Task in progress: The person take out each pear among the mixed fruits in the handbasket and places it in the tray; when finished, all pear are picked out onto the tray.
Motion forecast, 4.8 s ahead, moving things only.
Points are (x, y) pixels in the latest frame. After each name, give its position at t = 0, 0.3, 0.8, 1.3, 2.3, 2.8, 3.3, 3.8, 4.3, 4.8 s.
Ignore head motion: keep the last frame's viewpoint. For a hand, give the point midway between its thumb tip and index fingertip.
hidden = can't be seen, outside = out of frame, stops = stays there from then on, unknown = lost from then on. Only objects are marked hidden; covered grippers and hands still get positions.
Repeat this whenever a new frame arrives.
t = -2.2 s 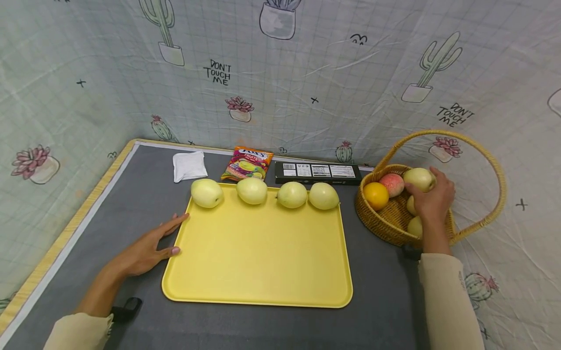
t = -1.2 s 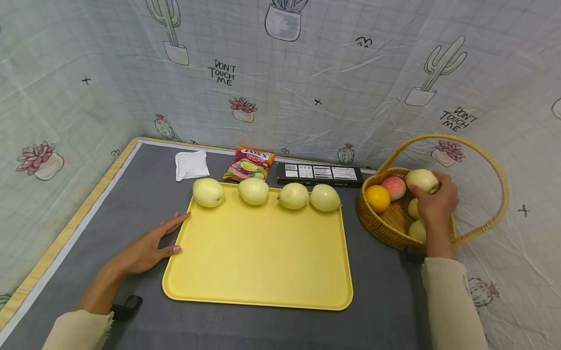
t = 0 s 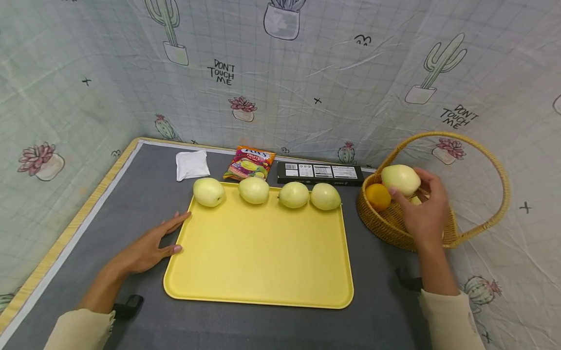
pale yellow pear: (401, 180) (388, 182) (360, 185) (325, 193) (270, 204) (244, 212) (226, 218) (226, 226) (238, 221) (241, 224)
right hand: (402, 177) (389, 181) (361, 185) (327, 193) (270, 206) (244, 214) (226, 220) (225, 226) (235, 221) (236, 223)

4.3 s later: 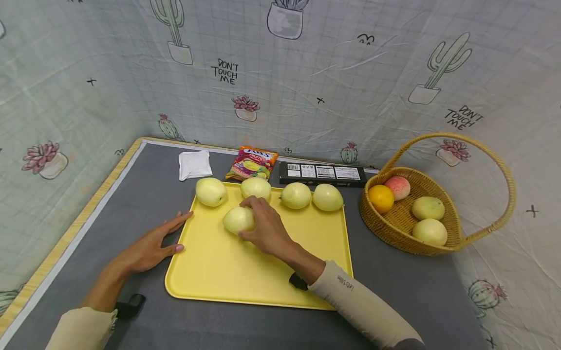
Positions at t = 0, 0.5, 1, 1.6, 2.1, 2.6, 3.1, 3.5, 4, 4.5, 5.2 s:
pale yellow pear: (430, 232) (430, 232) (430, 232) (430, 232) (430, 232) (430, 232) (430, 232) (430, 232) (430, 232) (430, 229) (413, 223)
right hand: (237, 221) (238, 223) (239, 224) (257, 213) (284, 204) (316, 200) (353, 197) (380, 198) (409, 207) (417, 211) (412, 212)

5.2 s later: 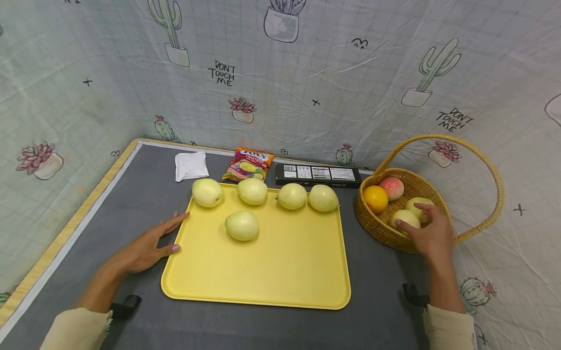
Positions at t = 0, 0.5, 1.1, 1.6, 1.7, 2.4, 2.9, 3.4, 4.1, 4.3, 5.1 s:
pale yellow pear: (406, 222) (398, 215) (398, 215) (401, 211) (402, 210) (388, 197) (366, 198) (337, 204) (310, 217) (305, 220) (296, 225)
right hand: (406, 212) (399, 208) (396, 209) (400, 207) (401, 206) (387, 193) (365, 197) (335, 206) (305, 218) (300, 220) (290, 226)

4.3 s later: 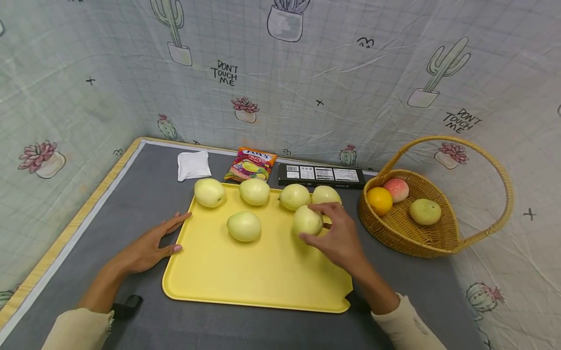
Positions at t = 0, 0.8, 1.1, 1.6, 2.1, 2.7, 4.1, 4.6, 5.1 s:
pale yellow pear: (308, 222) (298, 227) (299, 228) (295, 228) (296, 225) (306, 224) stops
right hand: (302, 222) (292, 228) (295, 226) (295, 228) (299, 223) (326, 206) (404, 188) (415, 193) (418, 196)

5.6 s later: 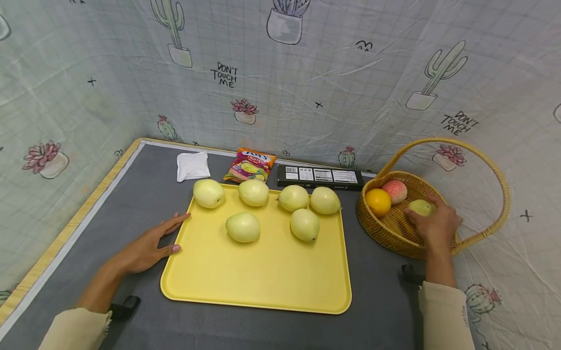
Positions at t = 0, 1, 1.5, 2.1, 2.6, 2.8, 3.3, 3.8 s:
yellow-green pear: (421, 210) (411, 209) (410, 204) (390, 202) (371, 208) (364, 211) (349, 217) (340, 227)
right hand: (417, 203) (413, 200) (412, 196) (391, 196) (371, 203) (364, 206) (349, 214) (336, 224)

